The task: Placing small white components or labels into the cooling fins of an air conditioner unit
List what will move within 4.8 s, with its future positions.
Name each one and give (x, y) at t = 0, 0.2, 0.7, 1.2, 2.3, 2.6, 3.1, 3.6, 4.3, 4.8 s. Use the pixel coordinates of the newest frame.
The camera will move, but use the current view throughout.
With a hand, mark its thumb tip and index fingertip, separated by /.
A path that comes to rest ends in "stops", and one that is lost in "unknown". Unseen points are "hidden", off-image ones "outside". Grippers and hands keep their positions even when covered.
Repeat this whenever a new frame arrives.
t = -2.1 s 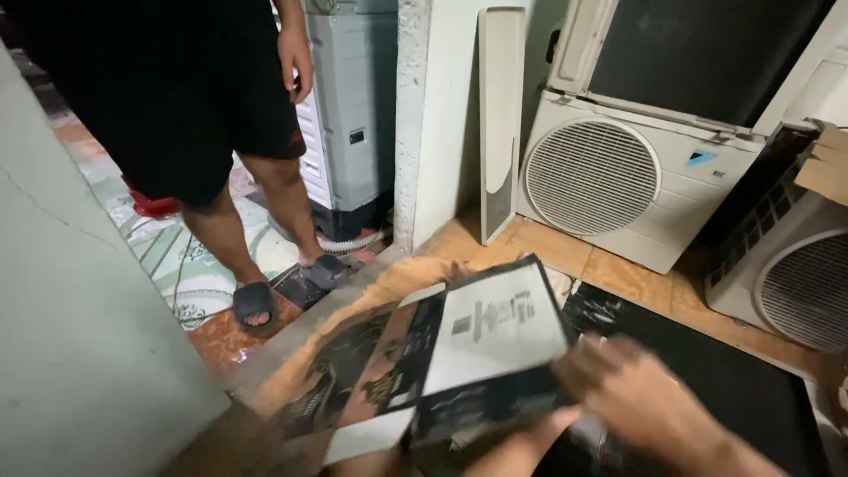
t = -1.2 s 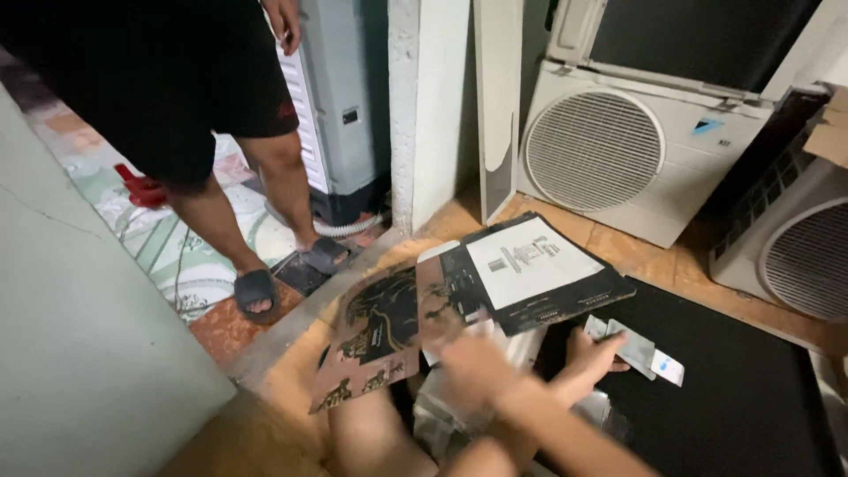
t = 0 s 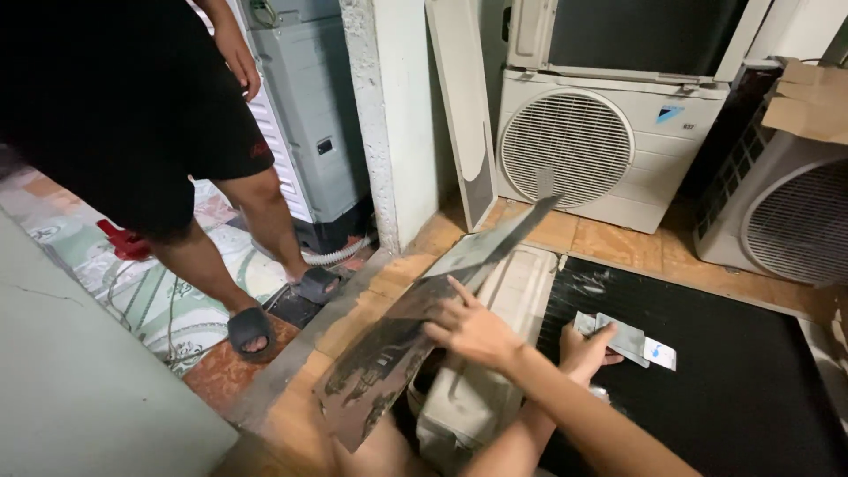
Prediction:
flattened printed cardboard box: (421, 307) (437, 313) (413, 330) (430, 317) stops
gray metal strip with white and blue label: (639, 344) (638, 344) (634, 344) (610, 314) (664, 337) (686, 337) (690, 345) (681, 346) (679, 346) (675, 341)
plain gray metal strip: (591, 327) (592, 328) (591, 327) (552, 313) (596, 311) (593, 304) (590, 315) stops
left hand: (608, 326)/(593, 325) (609, 327)/(600, 330) (609, 327)/(602, 328) (583, 303)/(565, 303) (618, 316)/(604, 318) (604, 317)/(594, 299) (601, 321)/(591, 300) (603, 323)/(596, 305) stops
right hand: (433, 325)/(433, 326) (446, 353)/(438, 352) (462, 355)/(437, 342) (642, 323)/(666, 325) (644, 332)/(645, 341) (664, 337)/(660, 337) (664, 333)/(655, 346) (650, 338)/(647, 358) (651, 337)/(646, 355) (648, 341)/(637, 366)

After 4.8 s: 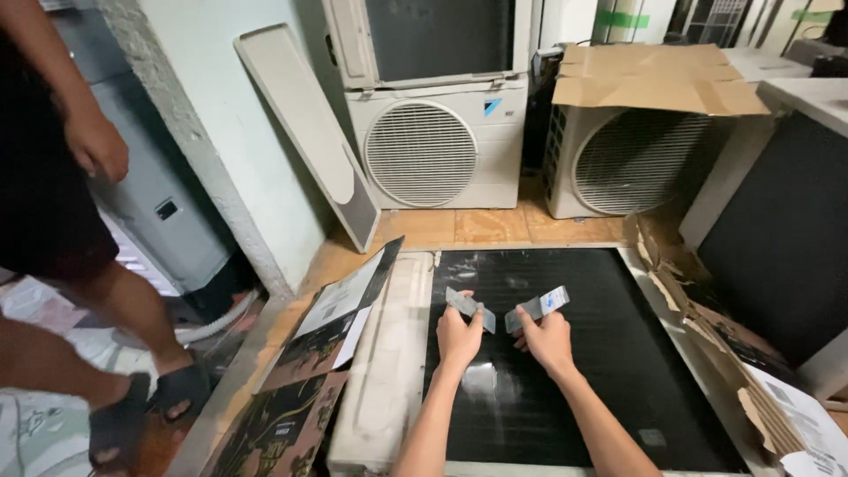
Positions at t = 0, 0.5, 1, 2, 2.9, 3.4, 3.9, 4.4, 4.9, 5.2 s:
gray metal strip with white and blue label: (537, 307) (545, 309) (548, 310) (536, 316) (576, 311) (565, 310) (559, 312) (556, 313) (542, 312) (545, 313)
plain gray metal strip: (470, 309) (460, 308) (469, 310) (473, 308) (452, 310) (440, 311) (443, 308) (449, 308) (465, 310) (456, 311)
left hand: (479, 313)/(473, 298) (469, 310)/(462, 296) (480, 310)/(476, 297) (473, 295)/(472, 289) (444, 293)/(449, 299) (455, 297)/(439, 298) (457, 298)/(450, 295) (464, 301)/(458, 297) (478, 300)/(477, 295) (485, 306)/(458, 305)
right hand: (516, 315)/(515, 340) (526, 309)/(519, 336) (525, 307)/(524, 301) (512, 309)/(511, 298) (551, 295)/(549, 299) (540, 309)/(544, 301) (536, 313)/(542, 312) (533, 313)/(547, 311) (516, 314)/(531, 311) (520, 315)/(535, 315)

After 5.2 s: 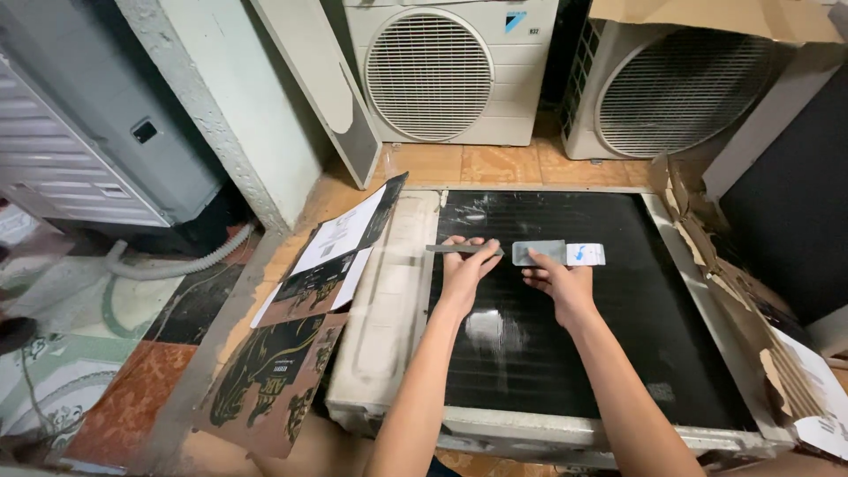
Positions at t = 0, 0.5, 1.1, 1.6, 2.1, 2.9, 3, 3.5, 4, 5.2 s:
gray metal strip with white and blue label: (558, 253) (571, 252) (568, 250) (562, 251) (558, 252) (548, 251) (547, 249) (546, 249) (545, 248) (537, 246)
plain gray metal strip: (464, 248) (479, 250) (468, 247) (479, 242) (480, 241) (487, 240) stops
left hand: (496, 243)/(467, 241) (488, 243)/(475, 244) (474, 237)/(458, 233) (500, 235)/(482, 240) (492, 235)/(483, 239) (492, 239)/(484, 230) stops
right hand: (531, 254)/(546, 255) (554, 244)/(556, 259) (548, 254)/(557, 263) (542, 252)/(550, 265) (530, 257)/(549, 266) (522, 256)/(539, 265) (521, 255)/(538, 265) (523, 254)/(538, 264) (524, 256)/(537, 265) (524, 258)/(530, 267)

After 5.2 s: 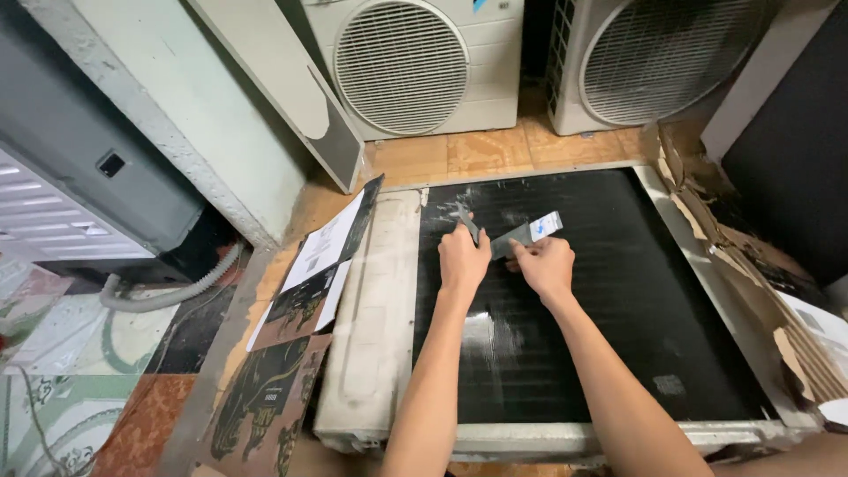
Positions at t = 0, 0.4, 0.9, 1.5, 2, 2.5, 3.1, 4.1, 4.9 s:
gray metal strip with white and blue label: (526, 235) (526, 236) (541, 230) (588, 221) (578, 218) (552, 208) (542, 175) (520, 169) (508, 184)
plain gray metal strip: (472, 229) (472, 231) (468, 230) (459, 227) (433, 225) (423, 219) (435, 184) (447, 178) (450, 173)
left hand: (480, 233)/(470, 220) (480, 231)/(470, 221) (478, 225)/(471, 234) (475, 221)/(468, 231) (446, 221)/(436, 226) (435, 212)/(426, 224) (450, 185)/(435, 184) (467, 174)/(450, 173) (473, 173)/(454, 171)
right hand: (514, 249)/(521, 258) (506, 247)/(518, 256) (514, 234)/(534, 243) (570, 221)/(577, 230) (562, 217)/(574, 228) (532, 210)/(544, 212) (518, 180)/(534, 178) (510, 175)/(511, 162) (502, 185)/(497, 178)

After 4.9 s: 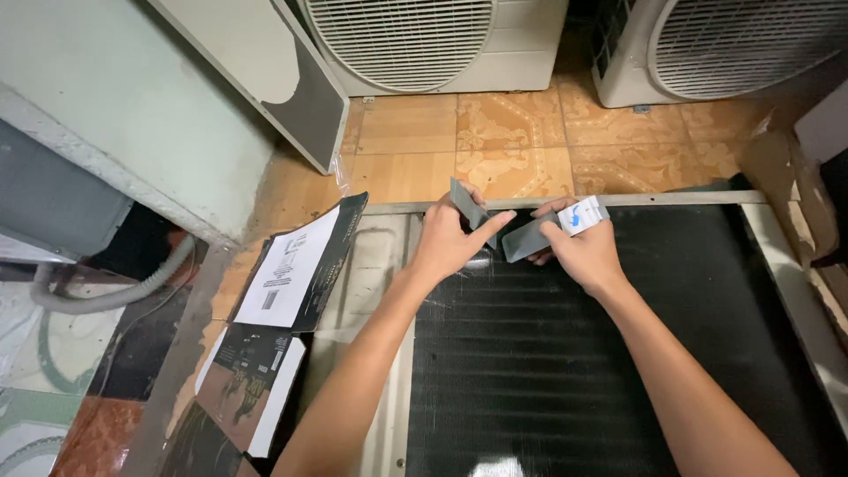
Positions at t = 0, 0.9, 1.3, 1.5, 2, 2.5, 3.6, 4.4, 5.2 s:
gray metal strip with white and blue label: (554, 229) (551, 231) (548, 232) (546, 234) (540, 231) (526, 220) (556, 211) (544, 222) (570, 217)
plain gray metal strip: (473, 213) (478, 211) (478, 209) (481, 208) (489, 200) (491, 199) (489, 203) (486, 201) (484, 200)
left hand: (507, 219)/(478, 208) (515, 226)/(482, 211) (516, 225)/(484, 195) (520, 223)/(487, 185) (514, 221)/(493, 192) (501, 210)/(493, 199) (504, 211)/(494, 202) (499, 203)/(490, 192) (492, 198)/(486, 191)
right hand: (546, 230)/(538, 217) (543, 234)/(535, 220) (539, 234)/(531, 223) (537, 234)/(531, 223) (528, 238)/(522, 226) (505, 221)/(525, 233) (549, 204)/(540, 200) (538, 215)/(532, 213) (563, 207)/(555, 203)

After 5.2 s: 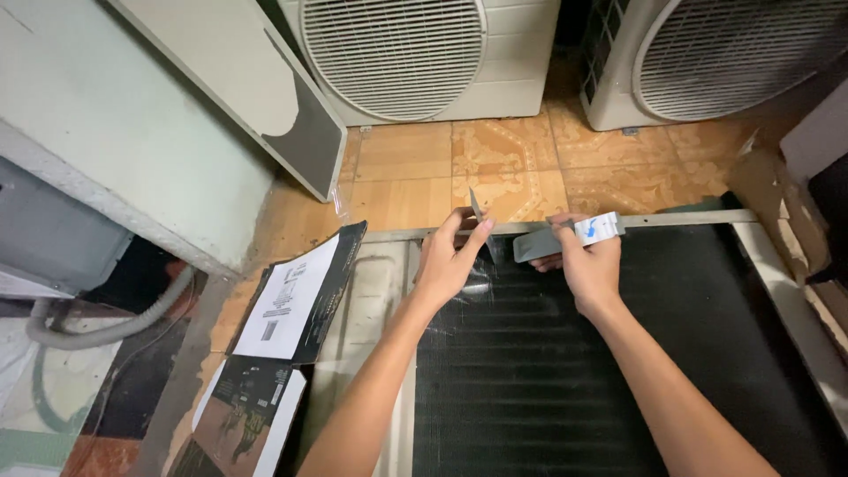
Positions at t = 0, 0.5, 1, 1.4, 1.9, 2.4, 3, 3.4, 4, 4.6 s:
left hand: (491, 221)/(484, 214) (505, 226)/(493, 216) (483, 213)/(477, 203) (489, 221)/(481, 217) (483, 220)/(476, 220) (480, 222)/(475, 233) (493, 229)/(484, 229) (492, 227)/(483, 227) (484, 217)/(474, 218) (481, 215)/(472, 220)
right hand: (559, 228)/(552, 223) (543, 231)/(536, 223) (557, 225)/(549, 220) (555, 227)/(547, 221) (554, 228)/(546, 222) (553, 228)/(545, 223) (537, 229)/(531, 221) (553, 228)/(544, 224) stops

